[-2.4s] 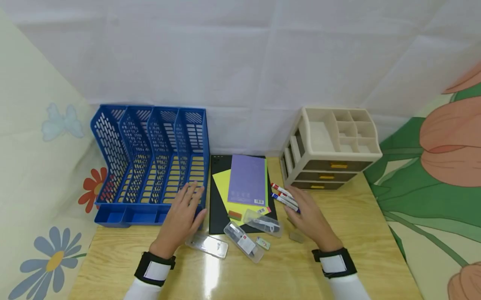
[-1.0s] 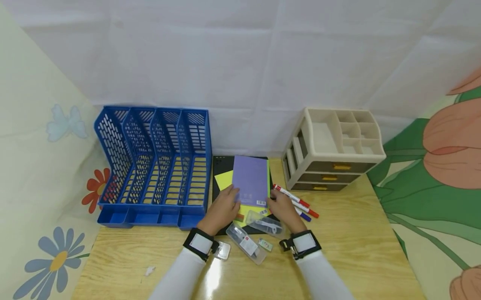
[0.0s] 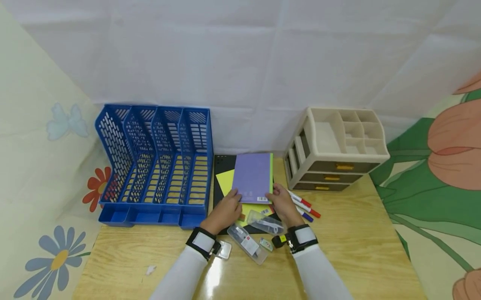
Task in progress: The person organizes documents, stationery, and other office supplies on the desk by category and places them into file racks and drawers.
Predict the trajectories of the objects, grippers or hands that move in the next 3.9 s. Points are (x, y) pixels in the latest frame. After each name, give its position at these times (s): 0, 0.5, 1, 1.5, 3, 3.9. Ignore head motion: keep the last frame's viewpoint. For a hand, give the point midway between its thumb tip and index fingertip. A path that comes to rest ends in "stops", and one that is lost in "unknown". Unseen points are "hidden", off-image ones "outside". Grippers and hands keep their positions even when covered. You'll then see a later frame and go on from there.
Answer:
purple notebook with green spine: (253, 178) (258, 170) (248, 168) (237, 172) (182, 157) (195, 149)
left hand: (251, 198) (250, 185) (251, 171) (239, 168) (189, 163) (202, 153)
right hand: (277, 188) (282, 182) (274, 186) (260, 198) (281, 204) (275, 195)

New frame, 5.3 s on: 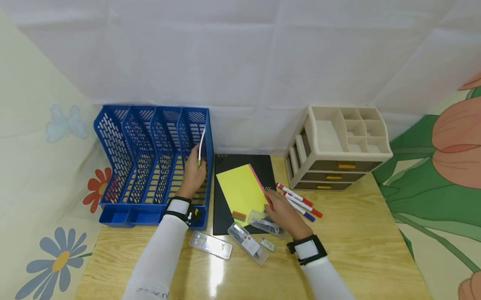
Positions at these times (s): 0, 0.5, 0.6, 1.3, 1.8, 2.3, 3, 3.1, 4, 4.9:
yellow notebook with pink spine: (243, 193) (243, 193) (243, 193) (243, 193) (243, 195) (245, 194) (247, 189) (246, 188) (249, 172) (232, 180)
left hand: (212, 150) (213, 153) (212, 154) (226, 183) (239, 195) (242, 197) (240, 191) (240, 190) (238, 172) (238, 175)
right hand: (274, 199) (275, 199) (275, 199) (276, 198) (278, 198) (278, 196) (277, 192) (277, 190) (275, 184) (252, 210)

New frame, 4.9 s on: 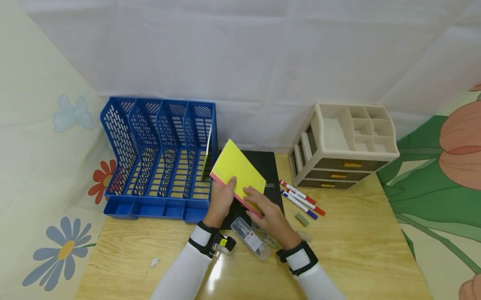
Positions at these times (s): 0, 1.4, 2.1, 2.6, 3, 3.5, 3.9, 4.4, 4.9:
yellow notebook with pink spine: (239, 175) (202, 172) (184, 161) (191, 150) (195, 145) (200, 143) (203, 143) (204, 145) (204, 149)
left hand: (243, 171) (209, 180) (192, 165) (199, 152) (203, 147) (206, 144) (210, 143) (212, 148) (210, 157)
right hand: (256, 206) (280, 199) (277, 196) (273, 196) (274, 198) (277, 200) (278, 199) stops

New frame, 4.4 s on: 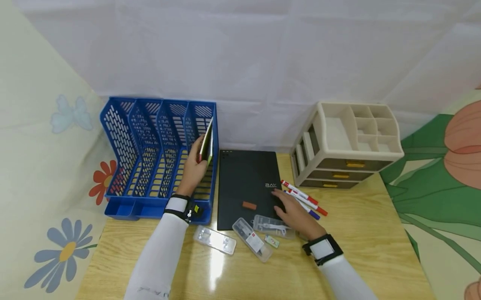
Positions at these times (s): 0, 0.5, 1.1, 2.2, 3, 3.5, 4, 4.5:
black folder: (249, 189) (249, 189) (249, 189) (249, 189) (249, 188) (252, 185) (254, 185) (255, 180)
left hand: (213, 148) (210, 157) (233, 182) (241, 195) (238, 188) (238, 184) (243, 181) (248, 179)

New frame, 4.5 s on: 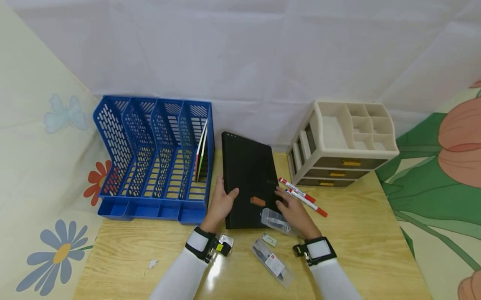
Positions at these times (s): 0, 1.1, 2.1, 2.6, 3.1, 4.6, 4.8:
black folder: (250, 180) (259, 165) (251, 169) (234, 172) (197, 169) (112, 159) (111, 157)
left hand: (243, 179) (241, 179) (237, 180) (218, 183) (182, 182) (110, 185) (113, 184)
right hand: (286, 195) (288, 178) (288, 175) (284, 185) (292, 185) (291, 193) (291, 194)

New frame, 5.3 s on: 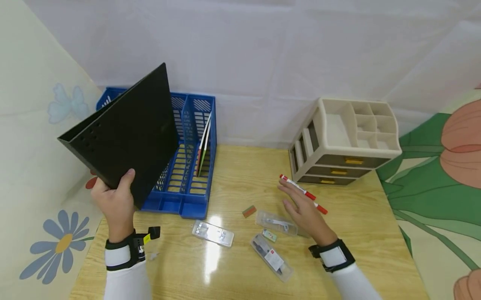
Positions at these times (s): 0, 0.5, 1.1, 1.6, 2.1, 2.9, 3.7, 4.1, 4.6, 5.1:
black folder: (132, 140) (150, 129) (161, 127) (168, 136) (169, 140) (173, 141) stops
left hand: (137, 166) (156, 156) (170, 155) (176, 162) (182, 168) (188, 172) (183, 169) (169, 172) (201, 186) (232, 204)
right hand: (291, 194) (286, 198) (284, 200) (284, 200) (285, 201) (292, 205) (298, 204) (315, 193) (339, 177) (365, 168)

